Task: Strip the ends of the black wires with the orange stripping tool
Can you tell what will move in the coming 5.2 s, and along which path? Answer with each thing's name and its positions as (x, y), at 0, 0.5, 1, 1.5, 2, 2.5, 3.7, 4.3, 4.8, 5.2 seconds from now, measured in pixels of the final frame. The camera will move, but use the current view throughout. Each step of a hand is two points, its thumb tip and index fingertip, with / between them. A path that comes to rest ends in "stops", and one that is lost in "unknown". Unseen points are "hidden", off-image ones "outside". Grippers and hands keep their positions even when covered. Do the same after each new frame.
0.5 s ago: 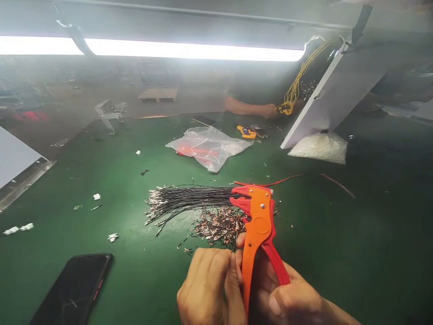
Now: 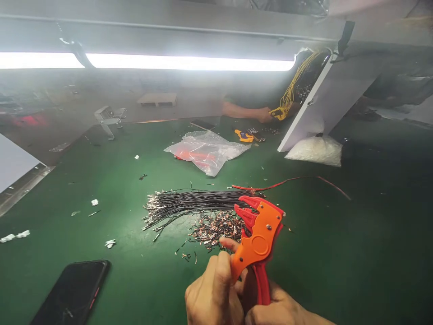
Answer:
orange and red wire stripper: (259, 246) (259, 246) (257, 257) (249, 258) (247, 265) (253, 259) (293, 241) (251, 243) (251, 253) (249, 248)
single black wire: hidden hidden (209, 274) hidden hidden (198, 254) hidden hidden hidden hidden
left hand: (223, 264)/(227, 254) (210, 258)/(217, 259) (221, 270)/(234, 265) (206, 272)/(226, 267) (216, 272)/(214, 256) (206, 256)/(205, 257) (204, 239)/(204, 247) (217, 268)/(231, 253) (217, 272)/(242, 263) (221, 269)/(232, 275)
right hand: outside/(211, 279) outside/(225, 295) (253, 297)/(216, 289) outside/(212, 299) outside/(221, 309) outside/(228, 322) (317, 271)/(307, 270) (290, 290)/(255, 287) (297, 295)/(269, 303) (293, 290)/(260, 292)

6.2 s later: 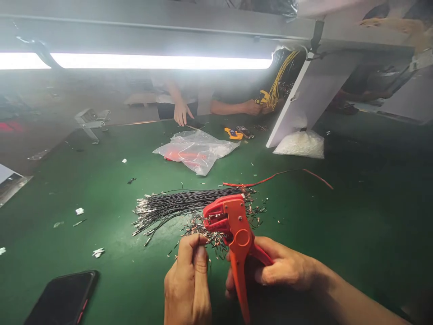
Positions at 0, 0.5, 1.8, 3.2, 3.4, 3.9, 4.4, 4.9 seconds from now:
orange and red wire stripper: (242, 240) (240, 239) (242, 250) (237, 243) (232, 248) (230, 252) (232, 252) (236, 237)
single black wire: (200, 239) (197, 238) (204, 267) hidden hidden hidden hidden hidden
left hand: (200, 246)/(204, 246) (195, 246)/(199, 243) (194, 262)/(216, 257) (203, 259)/(211, 256) (206, 261)/(213, 258) (210, 265)/(217, 258) (212, 262)/(219, 258) (214, 258)/(220, 257)
right hand: (262, 287)/(234, 265) (265, 293)/(234, 268) (279, 309)/(237, 287) (250, 295)/(223, 271) (247, 301)/(213, 272) (232, 291)/(208, 267) (232, 277)/(213, 262) (243, 264)/(231, 283)

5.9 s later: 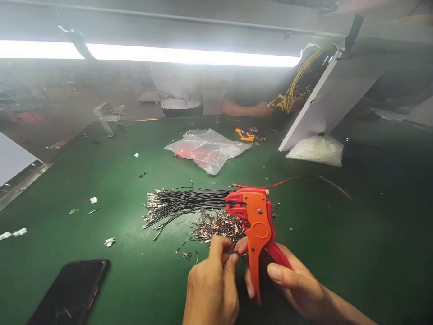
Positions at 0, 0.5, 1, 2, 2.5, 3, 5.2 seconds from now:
orange and red wire stripper: (260, 232) (267, 223) (264, 248) (261, 261) (261, 265) (262, 264) (259, 262)
single black wire: (230, 253) (236, 249) (208, 233) (209, 236) (212, 240) stops
left hand: (228, 254)/(234, 257) (232, 252)/(234, 262) (200, 230)/(198, 237) (205, 232)/(203, 238) (211, 233)/(209, 245) (213, 235)/(211, 246) (210, 229)/(207, 252)
right hand: (270, 267)/(243, 256) (276, 258)/(248, 246) (285, 308)/(246, 286) (280, 322)/(247, 297) outside/(256, 307) (267, 322)/(252, 300) (275, 324)/(248, 305)

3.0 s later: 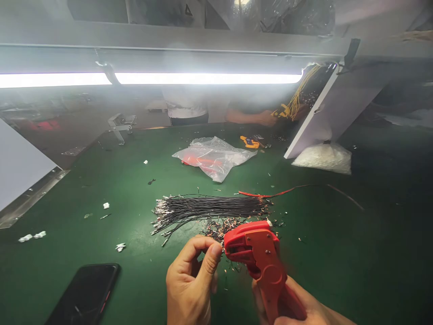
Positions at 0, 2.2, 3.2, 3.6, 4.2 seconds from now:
orange and red wire stripper: (271, 274) (267, 272) (273, 280) (279, 278) (276, 245)
left hand: (222, 243)/(219, 253) (219, 237)/(216, 260) (222, 244)/(215, 270) (221, 244)/(215, 269) (215, 245)/(218, 254)
right hand: outside/(261, 311) outside/(257, 316) outside outside/(274, 323) (278, 287)/(252, 264)

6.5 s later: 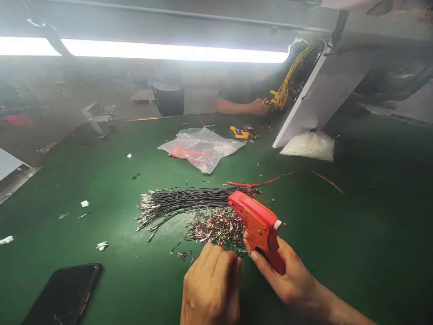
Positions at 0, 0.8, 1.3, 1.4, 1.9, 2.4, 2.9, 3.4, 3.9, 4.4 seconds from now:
orange and red wire stripper: (262, 235) (236, 257) (230, 247) (228, 246) (255, 222) (252, 233) (244, 241) (244, 245) (241, 257) (240, 255)
single black wire: (244, 255) hidden hidden hidden (218, 241) hidden hidden hidden hidden hidden
left hand: (230, 261)/(238, 274) (228, 277)/(246, 285) (223, 274)/(246, 276) (223, 271)/(243, 277) (214, 244)/(218, 248) (201, 247)/(205, 241) (199, 252)/(203, 249) (215, 258)/(222, 262) (213, 260)/(222, 263) (219, 261)/(227, 269)
right hand: (251, 249)/(247, 252) (244, 266)/(237, 257) (237, 257)/(229, 247) (240, 250)/(233, 239) (250, 241)/(241, 234) (262, 296)/(233, 259) (260, 311)/(228, 272) (261, 310)/(231, 286) outside/(216, 282) (258, 320)/(227, 291)

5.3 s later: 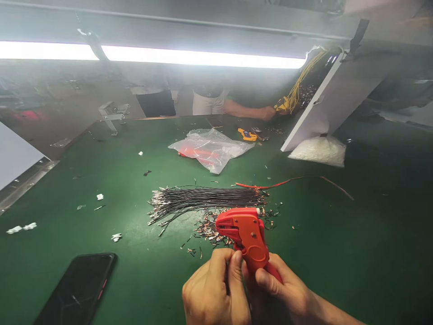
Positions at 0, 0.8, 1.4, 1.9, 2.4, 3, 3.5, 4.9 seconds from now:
orange and red wire stripper: (254, 253) (259, 239) (276, 228) (275, 229) (292, 197) (292, 198) (291, 197) (288, 195)
left hand: (233, 257)/(240, 268) (235, 254)/(240, 262) (211, 237)/(215, 245) (201, 233)/(206, 238) (184, 224)/(186, 230) (182, 228)/(185, 235) (179, 225)/(182, 233) (172, 213)/(181, 211)
right hand: (256, 273)/(256, 296) (266, 267)/(249, 281) (276, 254)/(254, 246) (273, 251)/(253, 246) (287, 212)/(286, 202) (288, 208)/(296, 198) stops

